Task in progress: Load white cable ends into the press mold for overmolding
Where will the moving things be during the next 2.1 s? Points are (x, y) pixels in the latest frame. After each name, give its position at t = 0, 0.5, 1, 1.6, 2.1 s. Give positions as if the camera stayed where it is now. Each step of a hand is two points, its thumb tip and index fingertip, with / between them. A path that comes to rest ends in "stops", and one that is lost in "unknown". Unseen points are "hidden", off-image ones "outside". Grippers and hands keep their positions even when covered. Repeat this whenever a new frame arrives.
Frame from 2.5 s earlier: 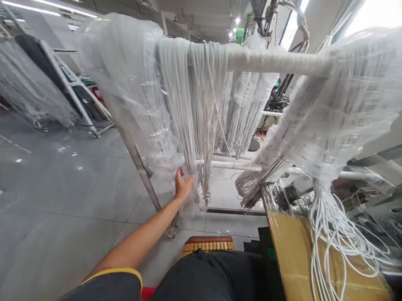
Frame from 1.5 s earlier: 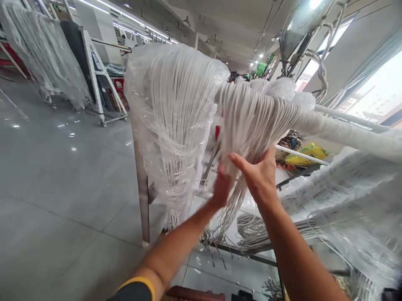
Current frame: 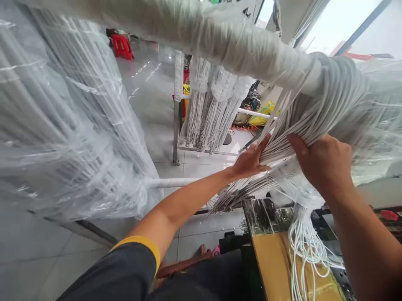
loose bundle of white cables: (301, 125) (237, 179) stops
plastic-wrapped cable bundle: (72, 125) (5, 87) (53, 70) (101, 73) (101, 71)
left hand: (268, 167)/(266, 136) (113, 206)/(78, 195) (100, 219)/(92, 207) (140, 188)/(121, 155) (113, 193)/(97, 163)
right hand: (286, 138)/(301, 144) (164, 213)/(168, 189) (130, 203)/(137, 197) (156, 176)/(166, 170) (130, 207)/(141, 204)

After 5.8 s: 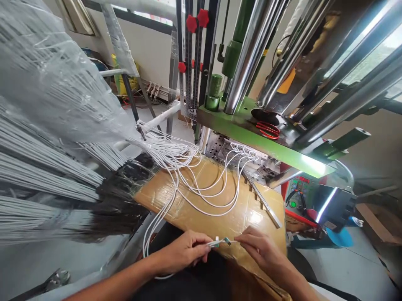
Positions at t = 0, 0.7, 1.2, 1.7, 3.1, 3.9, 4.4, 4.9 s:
three white cables with bare connectors: (151, 234) (154, 232) (186, 242) (190, 250) (199, 249) (211, 238) (208, 239) (206, 239)
metal connector holder bar: (263, 201) (263, 201) (255, 188) (258, 197) (252, 209) stops
left hand: (215, 246)/(217, 256) (221, 261)/(222, 267) (225, 213)/(220, 219) (237, 224)/(240, 226) (242, 235)/(252, 238) (242, 206)/(245, 204) (243, 216)/(251, 218) (240, 216)/(251, 223)

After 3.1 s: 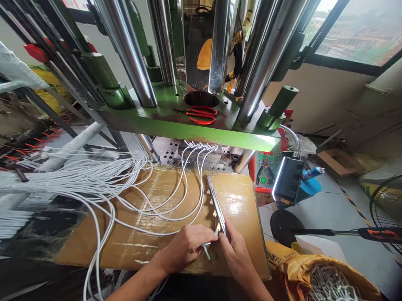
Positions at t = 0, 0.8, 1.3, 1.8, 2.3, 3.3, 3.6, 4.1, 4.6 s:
three white cables with bare connectors: (165, 283) (176, 260) (176, 260) (174, 261) (175, 261) (179, 255) (181, 250) (181, 250) (187, 212)
metal connector holder bar: (217, 207) (218, 207) (219, 208) (218, 207) (218, 207) (218, 206) (218, 207) (219, 208) (225, 196)
left hand: (209, 244)/(221, 242) (199, 214)/(205, 208) (208, 220)/(217, 219) (205, 222)/(218, 224) (205, 223)/(218, 223) (205, 209)/(211, 209) (206, 210)/(213, 210) (206, 209)/(213, 210) (216, 193)/(220, 175)
right hand: (220, 232)/(218, 212) (214, 233)/(216, 212) (215, 232)/(216, 212) (214, 233)/(215, 212) (214, 233)/(214, 215) (214, 231)/(216, 211) (214, 231)/(215, 211) (215, 232)/(215, 211) (228, 207)/(226, 196)

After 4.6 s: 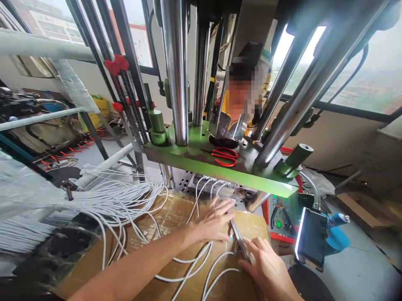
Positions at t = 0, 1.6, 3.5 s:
three white cables with bare connectors: (201, 272) (201, 272) (211, 275)
three white cables with molded ends: (201, 201) (180, 213) (131, 193)
metal connector holder bar: (239, 238) (234, 232) (239, 238)
left hand: (229, 233)/(234, 212) (193, 187)/(196, 192) (136, 167)/(134, 158)
right hand: (241, 253)/(239, 238) (224, 186)/(226, 189) (252, 277)/(250, 265)

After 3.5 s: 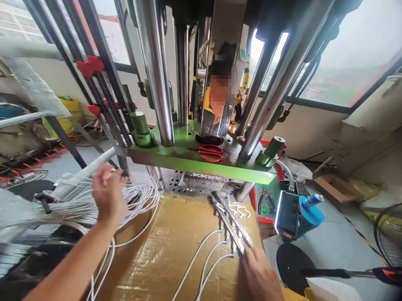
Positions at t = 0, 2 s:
three white cables with bare connectors: (204, 263) (192, 230)
right hand: (242, 259)/(239, 249) (215, 181)/(214, 177)

